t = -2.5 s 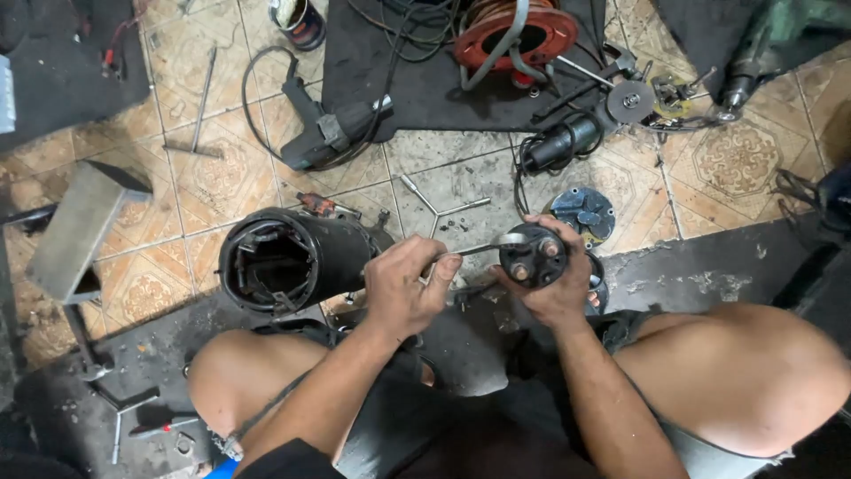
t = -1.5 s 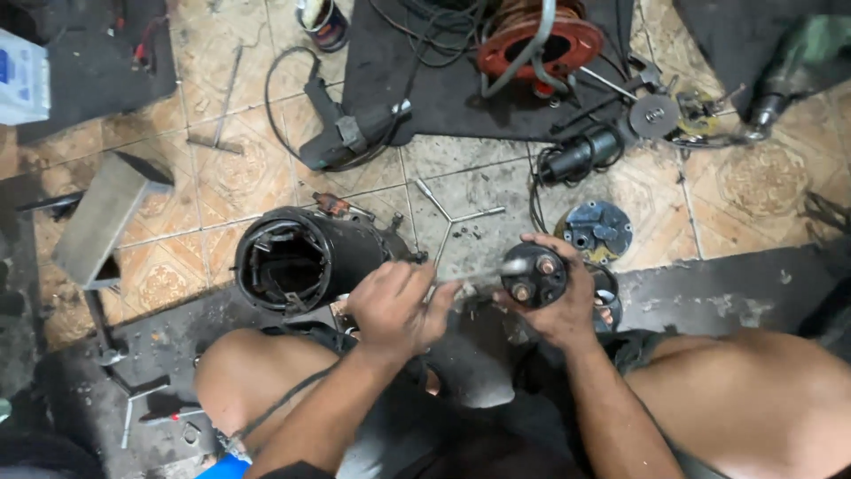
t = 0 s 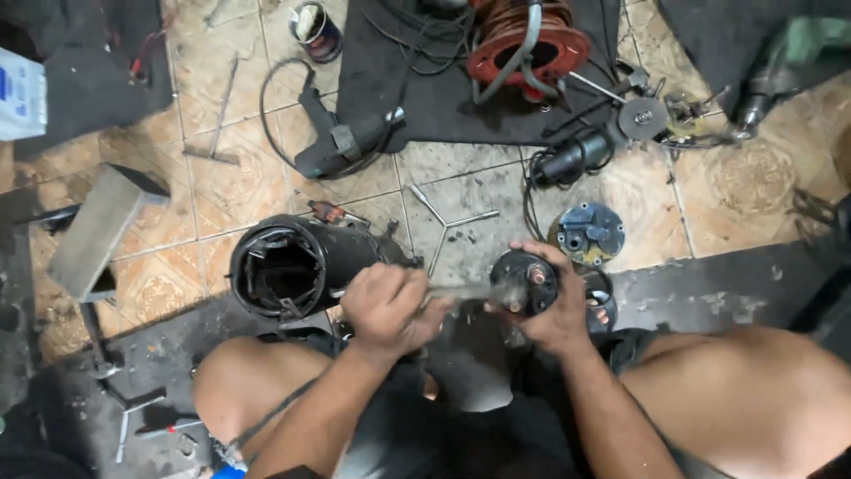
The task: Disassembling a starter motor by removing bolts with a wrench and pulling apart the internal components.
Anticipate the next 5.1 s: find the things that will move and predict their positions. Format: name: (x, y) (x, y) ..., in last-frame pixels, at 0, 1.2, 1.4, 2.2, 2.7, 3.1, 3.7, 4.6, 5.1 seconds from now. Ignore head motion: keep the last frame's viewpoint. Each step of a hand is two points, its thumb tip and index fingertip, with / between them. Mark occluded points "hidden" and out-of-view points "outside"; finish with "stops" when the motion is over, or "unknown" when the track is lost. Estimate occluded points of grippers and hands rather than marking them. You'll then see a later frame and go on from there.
black cylindrical starter solenoid: (524, 282) (510, 274) (524, 258) (544, 249) (543, 247) (539, 244) (510, 262) (518, 241) (528, 303)
silver combination wrench: (432, 291) (473, 270) (476, 262) (473, 311) (461, 306) (424, 269) (433, 310) (529, 358) (420, 268)
left hand: (448, 297)/(428, 281) (512, 332)/(507, 277) (496, 307)/(480, 241) (480, 324)/(465, 282) (475, 320)/(452, 281) (429, 288)/(422, 253) (463, 307)/(465, 292) (515, 310)/(534, 318) (477, 281)/(444, 277)
right hand: (484, 307)/(527, 247) (476, 312)/(504, 251) (476, 289)/(537, 228) (501, 251)/(569, 223) (501, 246)/(571, 224) (497, 251)/(567, 220) (487, 285)/(521, 232) (490, 251)/(534, 212) (498, 336)/(528, 262)

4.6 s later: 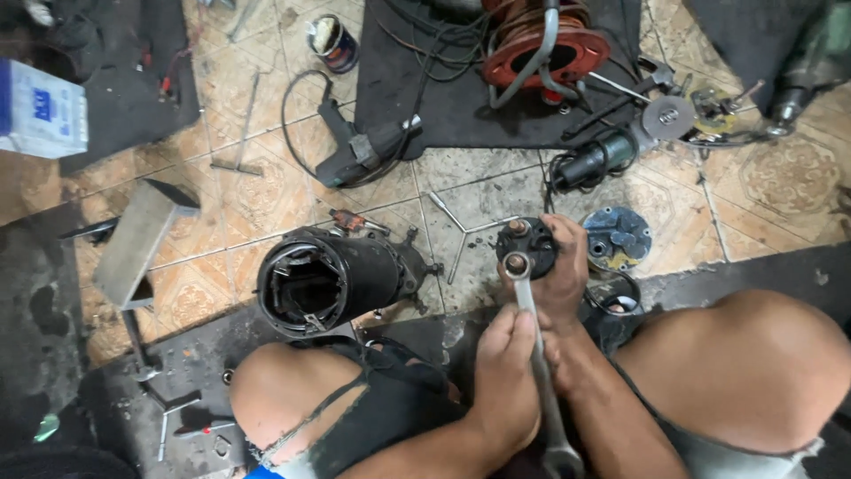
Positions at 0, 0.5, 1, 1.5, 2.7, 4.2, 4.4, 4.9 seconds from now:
black cylindrical starter solenoid: (527, 249) (536, 310) (531, 320) (528, 328) (529, 411) (539, 417) (543, 408) (533, 371)
silver combination wrench: (540, 366) (420, 278) (434, 244) (440, 240) (432, 377) (450, 349) (460, 337) (452, 393)
left hand: (525, 318)/(544, 325) (475, 290)/(445, 286) (488, 286)/(470, 279) (476, 297)/(473, 279) (479, 400)/(456, 373) (488, 403)/(495, 391) (498, 395)/(496, 381) (486, 373)/(483, 389)
right hand: (500, 259)/(541, 219) (508, 344)/(534, 270) (502, 360)/(523, 281) (511, 369)/(530, 289) (506, 447)/(521, 389) (518, 450)/(521, 383) (520, 443)/(527, 378) (506, 389)/(528, 341)

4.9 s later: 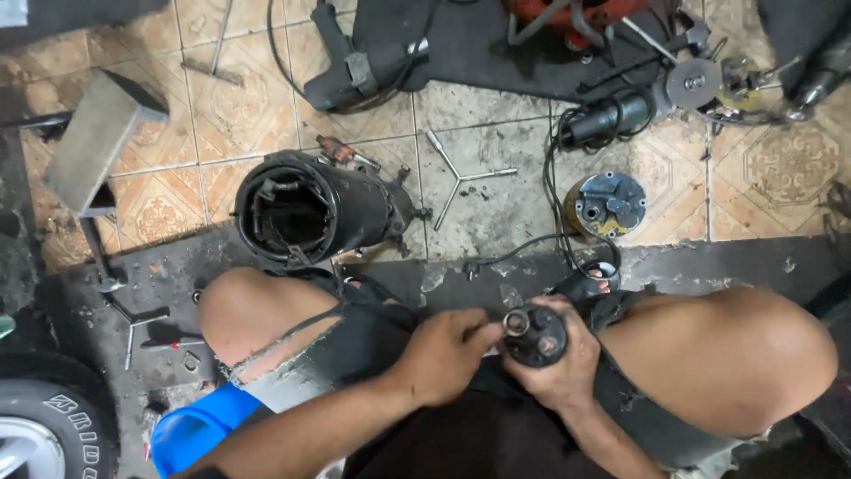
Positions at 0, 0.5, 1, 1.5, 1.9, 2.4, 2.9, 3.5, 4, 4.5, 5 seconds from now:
black cylindrical starter solenoid: (535, 335) (526, 351) (528, 369) (542, 342) (539, 340) (537, 363) (538, 347) (535, 337) (537, 351) (540, 333) (534, 358)
silver combination wrench: (455, 347) (430, 364) (458, 302) (447, 314) (477, 348) (462, 305) (445, 322) (462, 368) (462, 286) (470, 351) (457, 300)
left hand: (493, 332)/(485, 347) (475, 368)/(460, 373) (493, 351)/(483, 346) (511, 323)/(487, 326) (503, 349)/(489, 359) (508, 355)/(494, 350) (511, 328)/(481, 338) (493, 359)/(487, 375) (508, 330)/(501, 329) (498, 337)/(499, 353) (505, 347)/(488, 338)
right hand: (504, 349)/(535, 306) (502, 376)/(520, 322) (505, 395)/(515, 337) (510, 359)/(544, 312) (510, 357)/(537, 311) (508, 385)/(524, 330) (510, 370)/(535, 320) (498, 354)/(533, 309) (499, 372)/(535, 322) (508, 342)/(551, 302) (503, 380)/(527, 327)

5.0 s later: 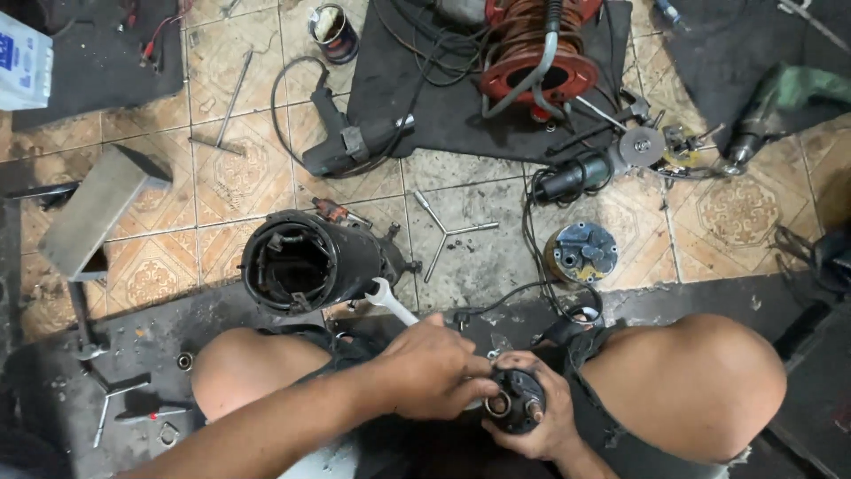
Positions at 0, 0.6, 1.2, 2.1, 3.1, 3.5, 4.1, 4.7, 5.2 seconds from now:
black cylindrical starter solenoid: (515, 400) (518, 370) (518, 388) (557, 250) (574, 241) (564, 263) (569, 227) (557, 242) (551, 259)
silver combination wrench: (439, 347) (454, 394) (445, 320) (473, 189) (469, 218) (479, 202) (484, 220) (445, 221) (461, 197)
left hand: (486, 389)/(469, 383) (480, 376)/(482, 392) (488, 368)/(478, 364) (524, 224)/(523, 217) (526, 230)/(510, 241) (529, 246)/(523, 241) (527, 205)/(513, 219) (500, 225)/(492, 231) (512, 241)/(513, 235)
right hand: (487, 425)/(506, 370) (487, 387)/(520, 340) (484, 417)/(511, 357) (520, 282)/(545, 221) (531, 277)/(570, 215) (528, 289)/(551, 238) (523, 247)/(569, 202) (520, 266)/(556, 217) (519, 285)/(539, 231)

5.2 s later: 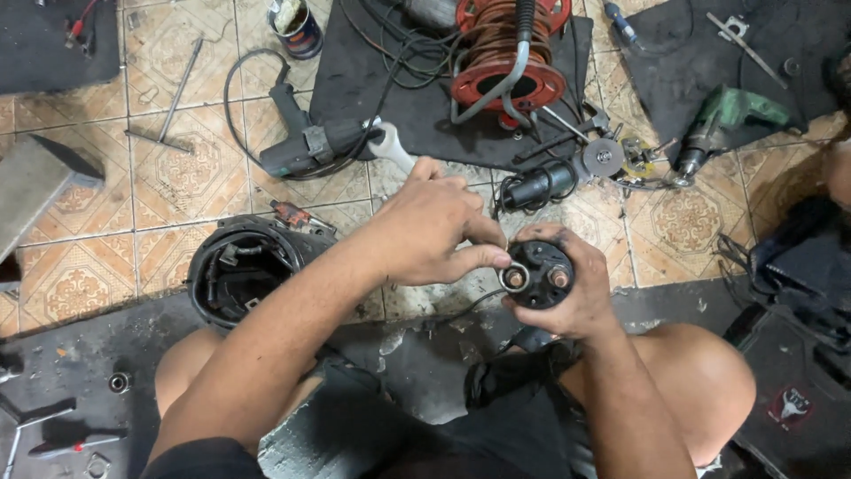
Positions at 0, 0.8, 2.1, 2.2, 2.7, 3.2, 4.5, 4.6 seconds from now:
black cylindrical starter solenoid: (537, 274) (543, 244) (536, 235) (536, 237) (533, 271) (519, 286) (516, 277) (512, 275)
silver combination wrench: (448, 208) (455, 242) (457, 241) (459, 252) (435, 238) (426, 210) (420, 222) (417, 233)
left hand: (503, 258)/(501, 249) (492, 234)/(480, 249) (496, 229)/(485, 255) (491, 234)/(482, 264) (500, 276)/(472, 265) (488, 279)/(476, 269) (486, 261)/(470, 255) (478, 260)/(462, 260)
right hand: (503, 299)/(525, 244) (504, 261)/(551, 219) (500, 240)/(548, 207) (501, 249)/(545, 208) (491, 294)/(528, 240) (497, 318)/(506, 252) (480, 305)/(504, 248) (480, 298)/(505, 245)

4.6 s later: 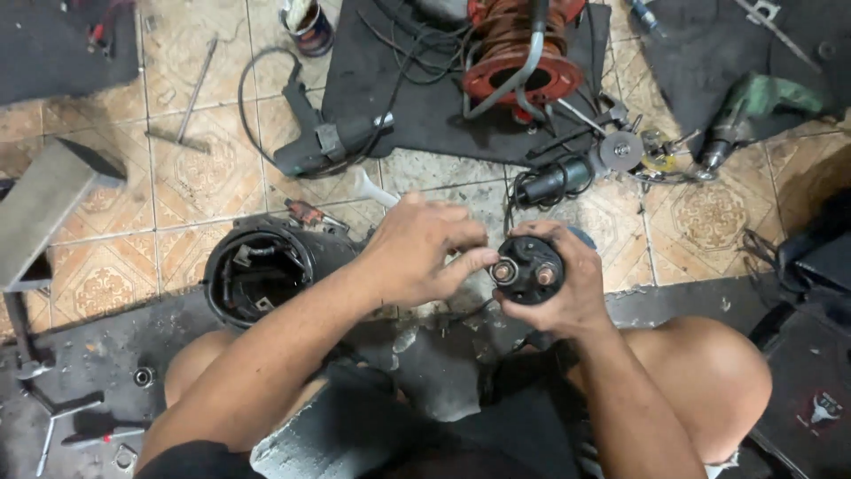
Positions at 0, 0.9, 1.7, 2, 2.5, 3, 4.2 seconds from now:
black cylindrical starter solenoid: (528, 270) (531, 256) (554, 272) (548, 294) (536, 302) (531, 296) (545, 260)
silver combination wrench: (432, 228) (433, 269) (437, 249) (443, 258) (440, 257) (432, 253) (465, 264)
left hand: (494, 255)/(477, 255) (511, 269)/(489, 258) (528, 289)/(542, 258) (514, 315)/(535, 298) (492, 323)/(522, 305) (486, 318)/(527, 304) (520, 270)/(509, 229)
right hand: (496, 293)/(521, 240) (500, 276)/(530, 226) (514, 294)/(550, 241) (514, 323)/(524, 264) (508, 337)/(512, 272) (504, 333)/(514, 265) (511, 267)/(549, 225)

